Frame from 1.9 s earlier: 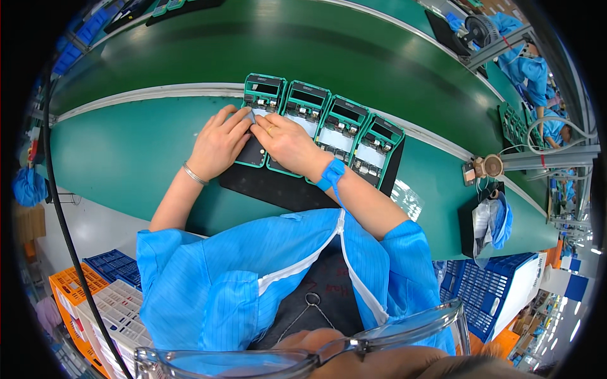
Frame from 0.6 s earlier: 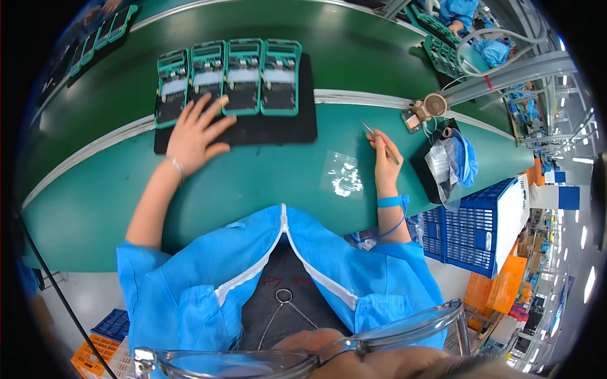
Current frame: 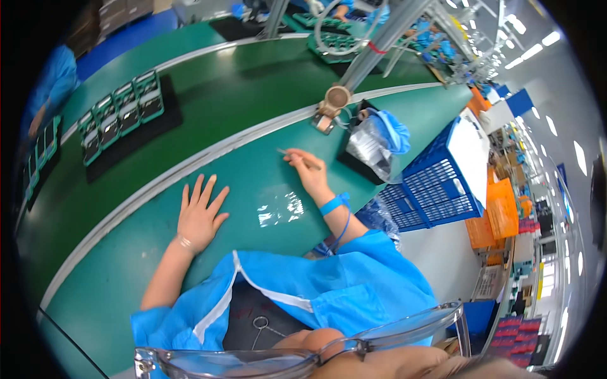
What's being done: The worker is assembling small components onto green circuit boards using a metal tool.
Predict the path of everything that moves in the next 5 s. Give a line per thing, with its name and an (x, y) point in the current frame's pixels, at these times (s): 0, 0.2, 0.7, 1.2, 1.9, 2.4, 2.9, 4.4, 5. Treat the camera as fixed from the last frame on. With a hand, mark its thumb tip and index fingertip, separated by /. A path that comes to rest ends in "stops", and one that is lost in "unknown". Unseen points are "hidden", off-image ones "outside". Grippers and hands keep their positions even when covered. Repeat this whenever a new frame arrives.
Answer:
metal tweezers: (299, 158) (296, 158) (299, 155) (296, 155) (295, 155) (295, 155) (295, 154) (384, 67) (389, 63)
right hand: (293, 156)/(288, 151) (292, 156)/(287, 151) (293, 152)/(288, 148) (291, 153)/(286, 148) (290, 152)/(285, 149) (289, 152)/(284, 149) (289, 152)/(284, 149) (478, 142)/(412, 86) (488, 157)/(423, 110)

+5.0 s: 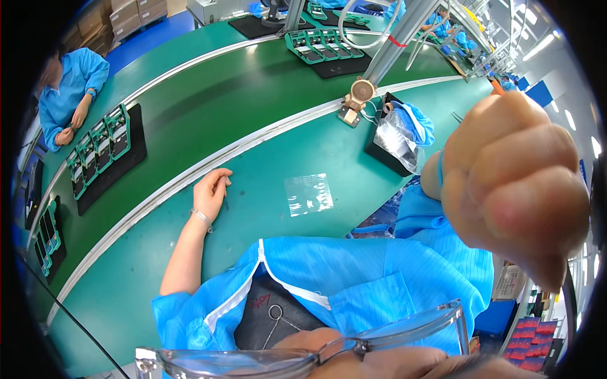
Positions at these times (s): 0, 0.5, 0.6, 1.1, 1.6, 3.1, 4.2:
metal tweezers: (457, 118) (473, 118) (481, 116) (341, 81) (318, 80) (314, 151) (346, 146)
black mat with four green device housings: (327, 51) (327, 51) (327, 51) (327, 51) (326, 55) (232, 166) (241, 161)
left hand: (223, 179)/(229, 173) (230, 179)/(236, 173) (232, 177)/(238, 171) (236, 175)/(242, 170) (244, 179)/(248, 174) (183, 183)/(175, 174) (272, 168)/(274, 148)
right hand: (534, 320)/(495, 237) (520, 292)/(498, 210) (527, 290)/(502, 205) (450, 116)/(430, 113) (306, 90)/(320, 80) (321, 155)/(318, 150) (341, 144)/(333, 144)

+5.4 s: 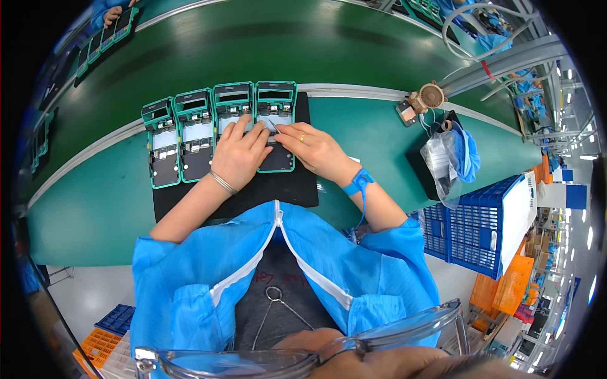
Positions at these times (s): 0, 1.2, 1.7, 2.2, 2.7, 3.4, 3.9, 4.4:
metal tweezers: (279, 130) (274, 128) (275, 130) (346, 183) (319, 156) (237, 132) (239, 133) (348, 182)
left hand: (265, 149)/(266, 130) (264, 150)/(266, 130) (268, 149)/(268, 132) (313, 222)/(327, 195) (307, 205)/(318, 187) (230, 153)/(229, 135) (233, 152)/(231, 135) (300, 204)/(314, 182)
right hand: (294, 150)/(280, 136) (290, 147)/(274, 133) (291, 147)/(275, 135) (343, 184)/(337, 175) (320, 160)/(312, 149) (256, 147)/(236, 136) (256, 149)/(237, 140) (345, 187)/(341, 175)

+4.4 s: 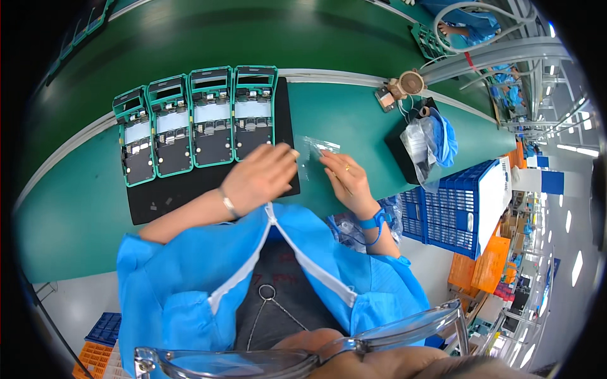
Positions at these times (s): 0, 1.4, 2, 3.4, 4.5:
metal tweezers: (330, 166) (173, 126) (175, 127) (268, 153) (140, 135)
left hand: (281, 190)/(296, 166) (169, 146)/(168, 131) (169, 145)/(169, 132) (185, 157)/(189, 143) (137, 157)/(136, 142)
right hand: (327, 171)/(323, 160) (194, 141)/(175, 132) (195, 144)/(175, 133) (262, 149)/(247, 141) (159, 151)/(143, 141)

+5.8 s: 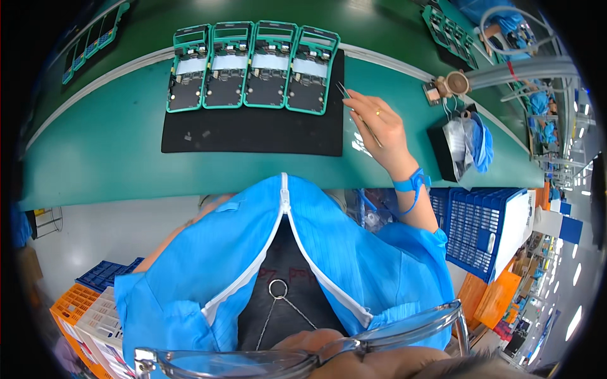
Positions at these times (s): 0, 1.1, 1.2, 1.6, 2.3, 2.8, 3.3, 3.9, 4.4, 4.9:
metal tweezers: (357, 112) (388, 136) (392, 138) (405, 106) (390, 60) (381, 38) (340, 94) (395, 117) (385, 127) (408, 117)
black mat with four green device housings: (253, 87) (252, 89) (252, 91) (247, 20) (238, 1) stops
black mat with four green device housings: (449, 38) (449, 38) (449, 38) (449, 38) (438, 36) (420, 33) (363, 43) (306, 70) (311, 71) (332, 58)
clear plastic sheet: (363, 142) (363, 142) (363, 142) (363, 142) (363, 142) (363, 142) (363, 142) (363, 142) (388, 112) (393, 118)
left hand: (226, 230)/(231, 219) (245, 169)/(260, 136) (249, 161)/(265, 127) (250, 46)/(259, 27) (219, 61)/(225, 55) (284, 47)/(290, 47) (306, 42)/(301, 35) (228, 63)/(222, 52) (237, 49)/(227, 39) (291, 51)/(299, 27)
right hand: (353, 114)/(348, 102) (384, 129)/(384, 120) (387, 132)/(387, 122) (400, 98)/(402, 90) (415, 50)/(429, 55) (389, 45)/(390, 48) (345, 94)/(348, 87) (395, 118)/(394, 107) (386, 129)/(384, 116) (410, 121)/(411, 112)

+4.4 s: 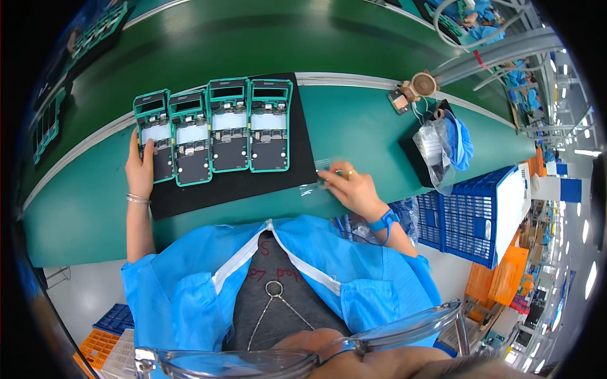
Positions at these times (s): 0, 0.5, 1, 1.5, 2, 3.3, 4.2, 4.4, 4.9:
metal tweezers: (324, 183) (356, 156) (347, 180) (333, 173) (336, 180) (265, 134) (334, 184) (331, 177) (225, 132)
clear plastic sheet: (318, 178) (332, 172) stops
left hand: (149, 142)/(138, 130) (189, 142)/(182, 114) (307, 219)/(327, 192) (307, 218)/(325, 196) (307, 217)/(323, 196) (254, 155)/(256, 136) (305, 215)/(322, 190) (302, 215)/(317, 195) (215, 154)/(214, 136)
right hand: (328, 183)/(321, 171) (358, 161)/(358, 149) (350, 181)/(345, 172) (338, 188)/(332, 178) (337, 187)/(330, 176) (281, 151)/(266, 140) (333, 190)/(328, 180) (330, 179)/(323, 170) (239, 149)/(226, 141)

